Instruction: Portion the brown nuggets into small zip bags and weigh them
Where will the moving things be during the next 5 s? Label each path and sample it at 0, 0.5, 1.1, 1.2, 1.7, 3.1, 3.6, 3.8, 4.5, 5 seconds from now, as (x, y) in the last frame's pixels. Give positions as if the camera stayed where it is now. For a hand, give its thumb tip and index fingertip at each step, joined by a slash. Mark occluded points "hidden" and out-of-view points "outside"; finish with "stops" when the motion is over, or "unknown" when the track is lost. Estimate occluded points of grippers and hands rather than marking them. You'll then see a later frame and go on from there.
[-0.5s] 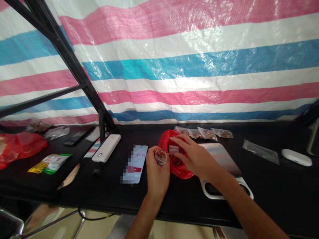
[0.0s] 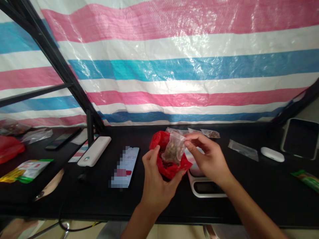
small clear zip bag: (174, 147) (204, 158) (204, 158) (204, 158) (204, 158) (173, 151) (176, 151) (176, 151) (204, 155) (204, 155)
left hand: (176, 166)/(159, 147) (168, 170)/(174, 166) (171, 170)/(178, 173) (171, 169)/(178, 174) (165, 166)/(173, 170) (183, 157)/(181, 159) (184, 159)/(170, 150) (185, 163)/(169, 150) (176, 165)/(174, 154) (179, 163)/(184, 161)
right hand: (185, 143)/(185, 143) (211, 142)/(207, 138) (224, 135)/(218, 136) (224, 135)/(218, 136) (210, 140)/(206, 139) (175, 143)/(170, 142) (175, 140)/(174, 140) (178, 140)/(177, 142) (216, 135)/(211, 135) (225, 136)/(218, 139)

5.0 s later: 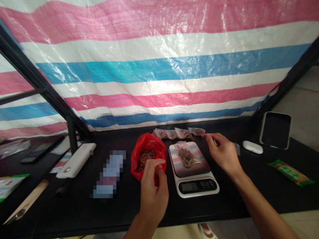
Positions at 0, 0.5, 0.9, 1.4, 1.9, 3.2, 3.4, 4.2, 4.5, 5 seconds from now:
small clear zip bag: (186, 155) (185, 156) (174, 150) (158, 165) stops
left hand: (161, 166)/(166, 163) (162, 166)/(168, 164) (161, 163)/(159, 153) (151, 159)/(155, 151) (150, 158)/(157, 157) (152, 158)/(160, 157) (150, 158)/(157, 156) (154, 157)/(156, 158) (155, 157)/(157, 158) (154, 160)/(155, 165)
right hand: (206, 134)/(201, 137) (185, 147)/(189, 141) (177, 149)/(178, 137) (158, 155)/(158, 157) (161, 153)/(160, 158) (158, 155)/(156, 157) (156, 159)/(154, 157) (159, 156)/(161, 159) (156, 157)/(158, 160) (155, 160)/(156, 161)

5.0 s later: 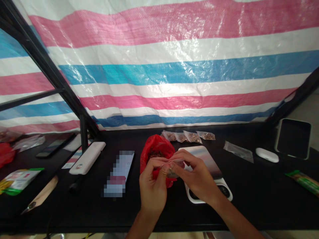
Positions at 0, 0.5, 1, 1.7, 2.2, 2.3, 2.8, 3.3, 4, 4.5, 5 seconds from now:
small clear zip bag: (170, 169) (176, 167) (217, 136) (210, 140) stops
small clear zip bag: (239, 151) (239, 151) (232, 145) (225, 138) (167, 162) (162, 164) (132, 163) (144, 164) (137, 163) (130, 166) (132, 162)
red plastic bag of brown nuggets: (156, 154) (156, 154) (156, 154) (156, 154) (156, 154) (156, 154) (156, 154) (161, 164) (160, 166) (158, 168) (156, 172)
small clear plastic scoop cup: hidden hidden hidden hidden hidden hidden (154, 161) (157, 162) (161, 164) (160, 167) (158, 163)
left hand: (167, 162)/(167, 167) (165, 164)/(170, 165) (155, 160)/(160, 165) (161, 161)/(166, 168) (172, 166)/(167, 153) (162, 161)/(162, 153) (137, 158)/(140, 156) (157, 161)/(150, 160) (146, 159)/(143, 159) (145, 160)/(147, 159) (144, 158)/(141, 156)
right hand: (169, 162)/(169, 163) (184, 155)/(185, 159) (219, 133)/(218, 132) (222, 142)/(222, 134) (171, 167)/(172, 166) (167, 167)/(168, 168) (155, 164)/(152, 155) (169, 163)/(161, 153) (170, 166)/(157, 162) (172, 168)/(158, 169) (160, 166)/(153, 158)

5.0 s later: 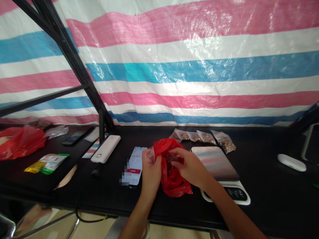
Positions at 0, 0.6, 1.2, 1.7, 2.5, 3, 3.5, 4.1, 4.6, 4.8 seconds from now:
small clear zip bag: (150, 155) (164, 162) (150, 168) (155, 172) (157, 160) (157, 160) (164, 163) (163, 161) (158, 158) (159, 159)
red plastic bag of brown nuggets: (172, 167) (173, 168) (173, 168) (171, 163) (176, 157) (176, 157) (176, 157) (176, 157) (177, 159) (178, 160)
small clear plastic scoop cup: (172, 159) (166, 157) (173, 158) (170, 164) (175, 159) (175, 151) (165, 159) (176, 151) (177, 154) (176, 157)
left hand: (160, 153)/(157, 151) (167, 160)/(167, 156) (156, 162)/(152, 165) (158, 172)/(156, 168) (164, 159)/(160, 158) (165, 157)/(161, 155) (170, 160)/(168, 158) (169, 160)/(163, 159) (165, 160)/(162, 158) (167, 160)/(163, 157)
right hand: (174, 162)/(168, 154) (176, 161)/(160, 152) (178, 158)/(167, 155) (178, 169)/(168, 166) (178, 164)/(168, 156) (179, 154)/(174, 146) (176, 161)/(159, 153) (183, 153)/(172, 148) (184, 157)/(174, 150) (182, 159)/(172, 153)

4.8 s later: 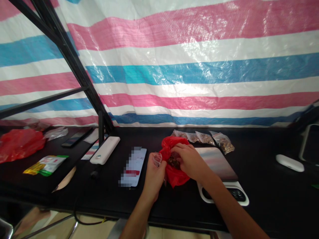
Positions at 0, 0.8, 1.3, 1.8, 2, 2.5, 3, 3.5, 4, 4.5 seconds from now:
small clear zip bag: (158, 160) (158, 165) (151, 163) (152, 161) (154, 161) (163, 164) (158, 165) (144, 164) (150, 165) (154, 189)
red plastic bag of brown nuggets: (176, 160) (174, 160) (173, 160) (171, 155) (171, 155) (171, 155) (171, 155) (171, 156) (174, 166) (169, 161)
small clear plastic scoop cup: (174, 158) (175, 161) (174, 160) (175, 152) (176, 151) (164, 160) (179, 154) stops
left hand: (165, 160)/(162, 158) (167, 167)/(161, 163) (163, 163)/(159, 160) (159, 160)/(156, 159) (162, 158)/(158, 160) (171, 162)/(167, 157) (167, 164)/(161, 163) (158, 156)/(146, 161) (163, 161)/(155, 165) (157, 173)/(155, 178)
right hand: (181, 160)/(170, 154) (182, 163)/(171, 158) (177, 164)/(169, 157) (179, 156)/(173, 148) (179, 154)/(173, 146) (175, 163)/(157, 157) (185, 156)/(174, 151) (188, 165)/(181, 163) (183, 156)/(175, 149) (170, 157)/(172, 153)

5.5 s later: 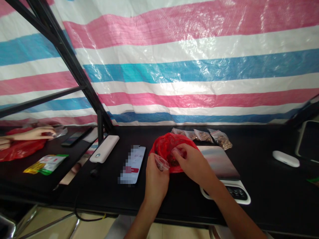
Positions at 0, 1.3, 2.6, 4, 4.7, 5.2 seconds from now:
small clear zip bag: (161, 163) (156, 162) (159, 164) (162, 171) (155, 166) (159, 169)
red plastic bag of brown nuggets: (171, 152) (165, 153) (166, 156) (166, 156) (168, 158) (170, 159)
small clear plastic scoop cup: (180, 153) (174, 160) (172, 146) (176, 159) (176, 161) (177, 161)
left hand: (163, 164)/(162, 162) (163, 160)/(159, 158) (163, 162)/(162, 163) (168, 170)/(162, 169) (165, 162)/(159, 163) (166, 168)/(160, 167)
right hand: (176, 151)/(175, 151) (181, 165)/(172, 160) (177, 149)/(167, 147) (185, 161)/(175, 159) (180, 164)/(173, 162) (188, 165)/(177, 163)

